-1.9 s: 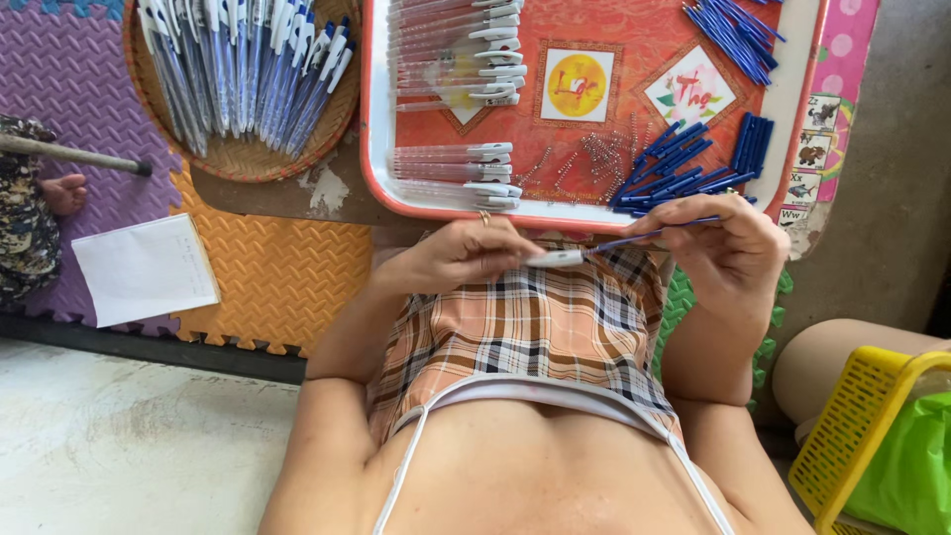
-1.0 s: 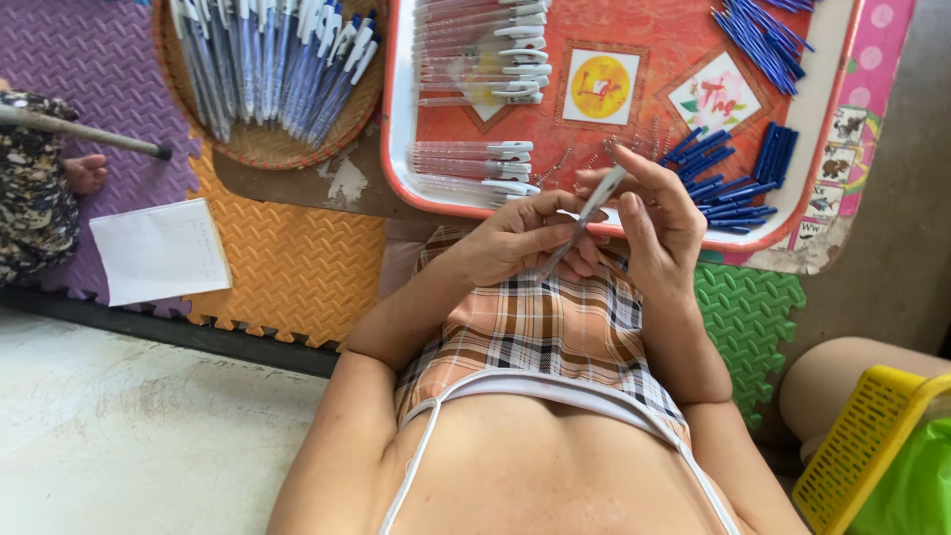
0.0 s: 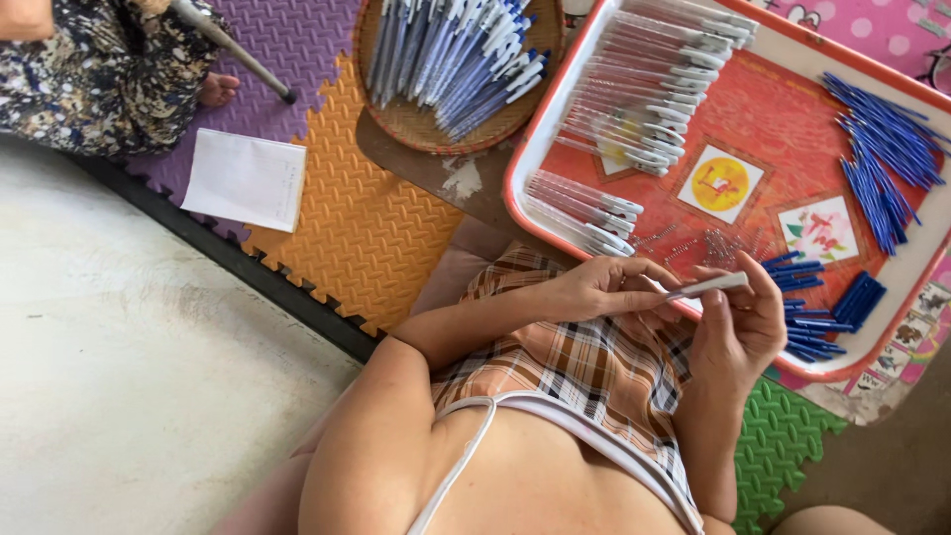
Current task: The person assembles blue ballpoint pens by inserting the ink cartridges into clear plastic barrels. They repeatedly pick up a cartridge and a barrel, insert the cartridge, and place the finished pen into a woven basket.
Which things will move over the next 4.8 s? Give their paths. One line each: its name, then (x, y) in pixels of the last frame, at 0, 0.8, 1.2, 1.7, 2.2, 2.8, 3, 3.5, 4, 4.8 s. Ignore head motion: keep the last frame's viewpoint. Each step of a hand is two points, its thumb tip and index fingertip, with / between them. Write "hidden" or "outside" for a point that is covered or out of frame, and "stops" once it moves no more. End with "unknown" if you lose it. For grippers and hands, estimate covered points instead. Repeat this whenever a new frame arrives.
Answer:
clear pen barrel with white clip: (689, 291) (662, 286) (615, 234) (612, 224) (632, 233) (720, 253) (721, 261) (728, 329) (723, 331) (749, 330)
dark blue pen plunger: hidden hidden hidden hidden (808, 282) (754, 303) (758, 313) (898, 323) (876, 324) (844, 305)
left hand: (656, 301)/(680, 290) (633, 311)/(653, 298) (605, 255)/(617, 242) (603, 253)/(615, 241) (617, 266)/(634, 253) (702, 290)/(720, 260) (701, 292)/(720, 266) (682, 351)/(716, 331) (676, 350)/(709, 336) (690, 362)/(727, 350)
right hand: (714, 286)/(739, 258) (713, 294)/(732, 265) (874, 346)/(880, 331) (837, 293)/(829, 278) (833, 295)/(817, 276) (750, 302)/(753, 293) (750, 312)/(756, 301) outside/(942, 319) (889, 318)/(881, 312) (836, 298)/(823, 300)

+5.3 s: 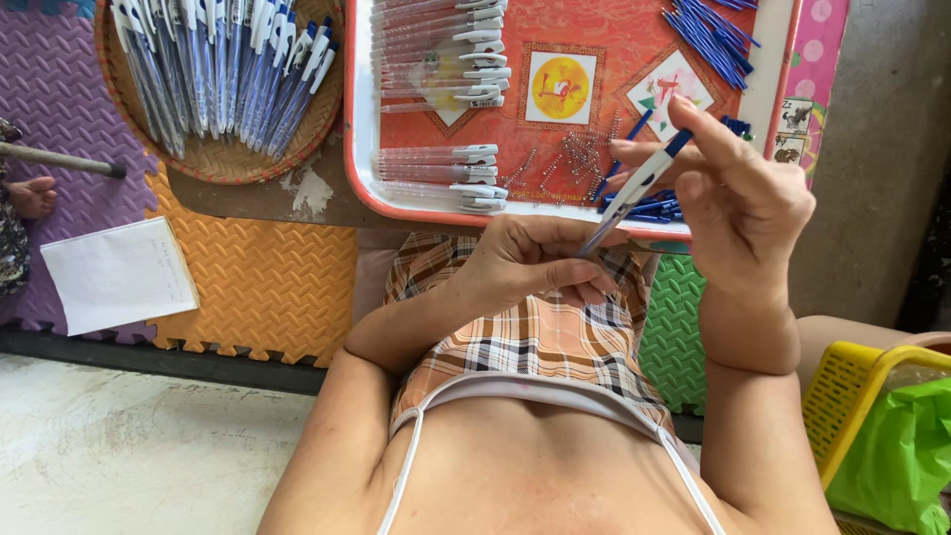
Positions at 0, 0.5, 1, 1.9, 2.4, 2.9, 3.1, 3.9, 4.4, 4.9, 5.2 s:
clear pen barrel with white clip: (618, 211) (620, 217) (622, 221) (607, 206) (586, 212) (579, 220) (580, 222) (580, 225) (339, 87) (241, 44) (263, 42)
dark blue pen plunger: (676, 144) (676, 157) (678, 166) (649, 187) (626, 191) (620, 202) (619, 204) (615, 212) hidden hidden hidden
left hand: (589, 270)/(619, 234) (589, 275)/(622, 239) (591, 277)/(623, 240) (565, 234)/(580, 207) (554, 238)/(571, 216) (564, 241)/(579, 220) (573, 246)/(586, 219) (554, 243)/(572, 231) (330, 131)/(330, 97) (239, 53)/(214, 25) (254, 56)/(238, 26)
right hand: (686, 172)/(679, 103) (692, 180)/(669, 131) (693, 171)/(666, 143) (672, 169)/(588, 217) (558, 229)/(582, 153) (665, 194)/(558, 192) (636, 190)/(566, 220) (562, 233)/(564, 190) (655, 168)/(692, 125) (636, 169)/(648, 137) (647, 167)/(653, 145)

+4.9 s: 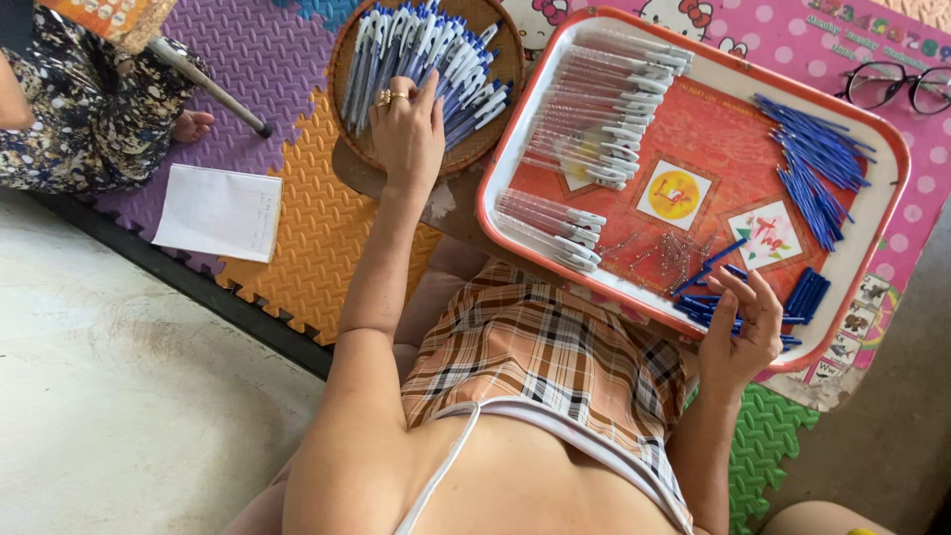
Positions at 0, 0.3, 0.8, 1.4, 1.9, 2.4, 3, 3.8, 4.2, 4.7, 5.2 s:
clear pen barrel with white clip: (443, 92) (463, 97) hidden hidden hidden hidden hidden hidden hidden hidden hidden
thin blue ink cartridge: hidden hidden hidden hidden (833, 202) (784, 299) (792, 340) (767, 362) (742, 346) (709, 320) (747, 330)
small metal spring: hidden hidden hidden hidden hidden (678, 274) (681, 297) (695, 323) (686, 319) hidden hidden
left hand: (437, 97)/(433, 74) (450, 103)/(453, 81) (640, 253)/(628, 236) (632, 259)/(624, 245) (643, 249)/(668, 240) (662, 272)/(681, 277) (674, 293)/(659, 281) (676, 330)/(677, 311) (680, 328)/(683, 312) (693, 331)/(703, 318) (548, 195)/(564, 194)
right hand: (732, 298)/(751, 275) (740, 300)/(752, 283) (891, 529)/(861, 479) (884, 247)/(892, 223) (818, 220)/(827, 220) (745, 303)/(763, 277) (803, 348)/(805, 335) (793, 378)/(795, 368) (754, 359)/(751, 351) (703, 331)/(701, 323) (759, 337)/(757, 325)

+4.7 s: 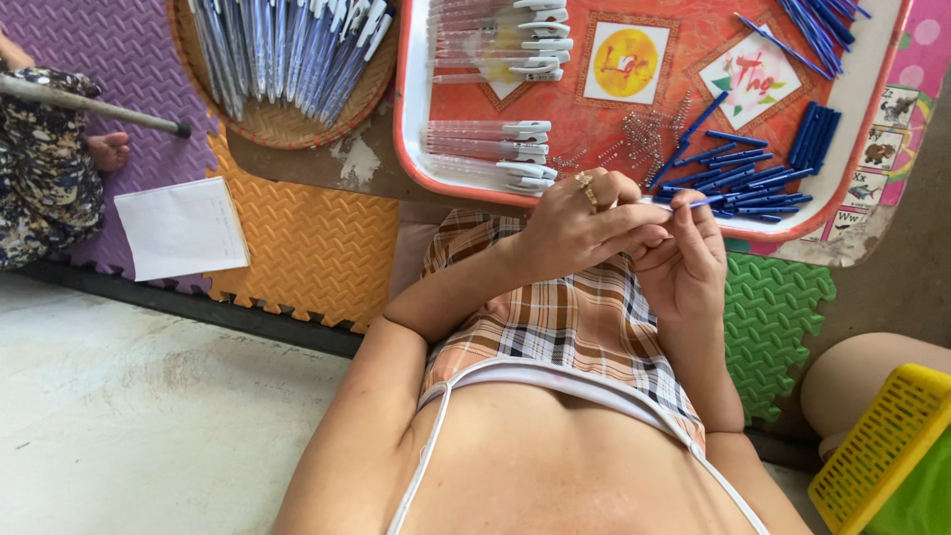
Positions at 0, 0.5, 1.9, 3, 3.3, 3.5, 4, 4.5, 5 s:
thin blue ink cartridge: (684, 205) (742, 193) (626, 191) hidden hidden hidden hidden hidden hidden
clear pen barrel with white clip: (489, 126) (487, 122) (546, 237) (575, 205) (608, 186) (614, 183) (633, 220) (644, 239) (655, 235)
dark blue pen plunger: (736, 140) (736, 140) (736, 140) (751, 141) (656, 220) (659, 225) (794, 201) (773, 201) (726, 171)
left hand: (658, 230)/(667, 212) (472, 107)/(489, 100) (543, 249)/(556, 224) (569, 237)/(573, 204) (611, 221)/(617, 181) (609, 222)/(609, 182) (616, 252)/(619, 219) (622, 261)/(633, 232) (619, 280)/(640, 242)
right hand: (686, 213)/(682, 205) (756, 198)/(752, 184) (598, 210)/(682, 138) (753, 152)/(750, 139) (655, 230)/(657, 216) (653, 230)/(650, 217) (836, 207)/(825, 194) (788, 196)/(776, 186) (727, 187)/(713, 130)

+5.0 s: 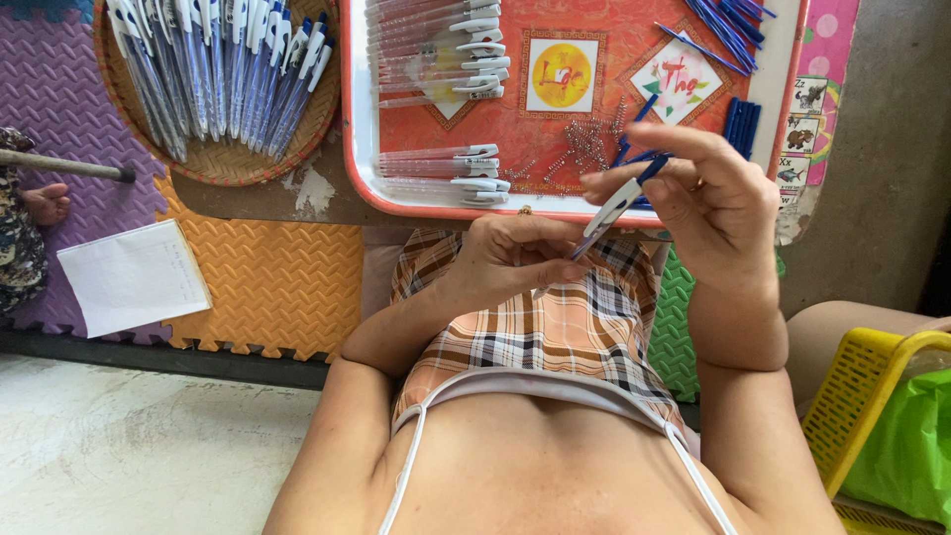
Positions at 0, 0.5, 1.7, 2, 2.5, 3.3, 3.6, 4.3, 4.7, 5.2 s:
clear pen barrel with white clip: (594, 233) (590, 243) (594, 227) (591, 224) (586, 217) (296, 114) (297, 106) (298, 124) stops
dark blue pen plunger: (652, 166) (638, 176) (642, 188) (643, 191) (646, 180) (296, 58) (301, 50) (295, 51) (295, 51) hidden
left hand: (572, 280)/(588, 241) (577, 286)/(588, 244) (577, 240)/(577, 219) (589, 236)/(591, 216) (578, 235)/(585, 210) (310, 136)/(297, 123) (311, 126)/(292, 105) (449, 185)/(453, 157) (462, 180)/(466, 160) (457, 167)/(451, 143)
right hand: (652, 181)/(634, 129) (648, 216)/(629, 151) (659, 186)/(606, 218) (575, 221)/(600, 187) (622, 211)/(633, 145) (725, 147)/(699, 139) (728, 145)/(701, 140) (727, 146)/(698, 141) (713, 138)/(690, 135) (719, 66)/(711, 41)

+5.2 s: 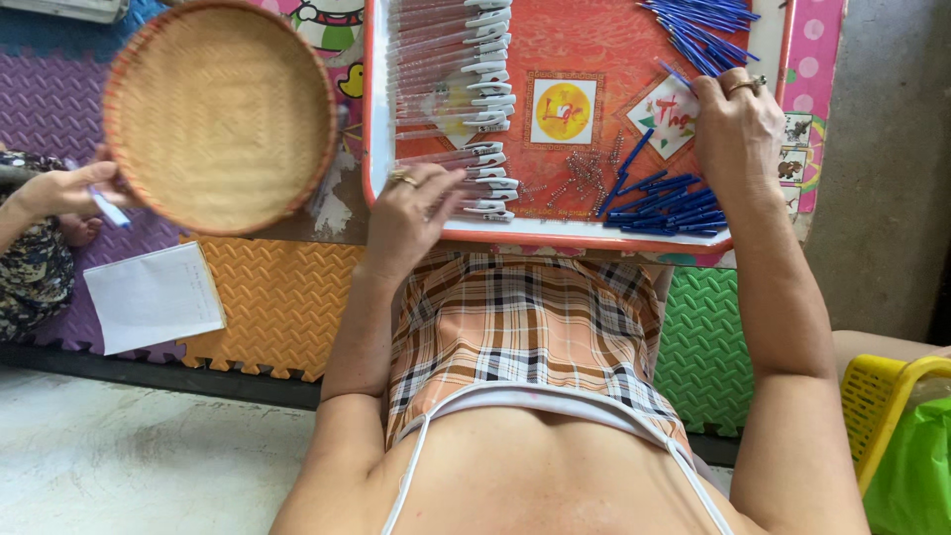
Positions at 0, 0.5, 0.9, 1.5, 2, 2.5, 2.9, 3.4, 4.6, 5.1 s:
clear pen barrel with white clip: (331, 166) hidden hidden hidden hidden hidden (368, 107) (359, 77) (309, 98) (309, 98)
dark blue pen plunger: hidden hidden hidden hidden hidden hidden (390, 70) hidden (313, 36) (313, 36)
thin blue ink cartridge: (692, 86) (694, 85) (692, 81) (690, 78) (692, 77) (768, 106) (836, 122) (835, 123) (797, 127) (797, 127)
round woven basket: (220, 117) (220, 117) (228, 125) (232, 113) (237, 102) (232, 103) (249, 97) (277, 99) stops
red and white tray: (576, 98) (576, 98) (576, 98) (576, 98) (576, 98) (574, 93) (634, 107) (634, 106) (600, 110) (601, 107)
left hand: (465, 196)/(460, 174) (353, 173)/(353, 157) (344, 163)/(344, 138) (342, 117)/(341, 102) (356, 112)/(352, 88) (352, 101)/(346, 82) (388, 99)/(372, 89) (361, 37)/(364, 38) (458, 135)/(463, 112) (538, 154)/(558, 135)
right hand: (708, 107)/(699, 85) (709, 103)/(706, 78) (707, 100)/(703, 78) (708, 101)/(702, 78) (710, 99)/(703, 77) (759, 107)/(775, 99) (816, 119)/(834, 112) (817, 117)/(835, 113) (780, 127)/(801, 112) (788, 124)/(804, 111)

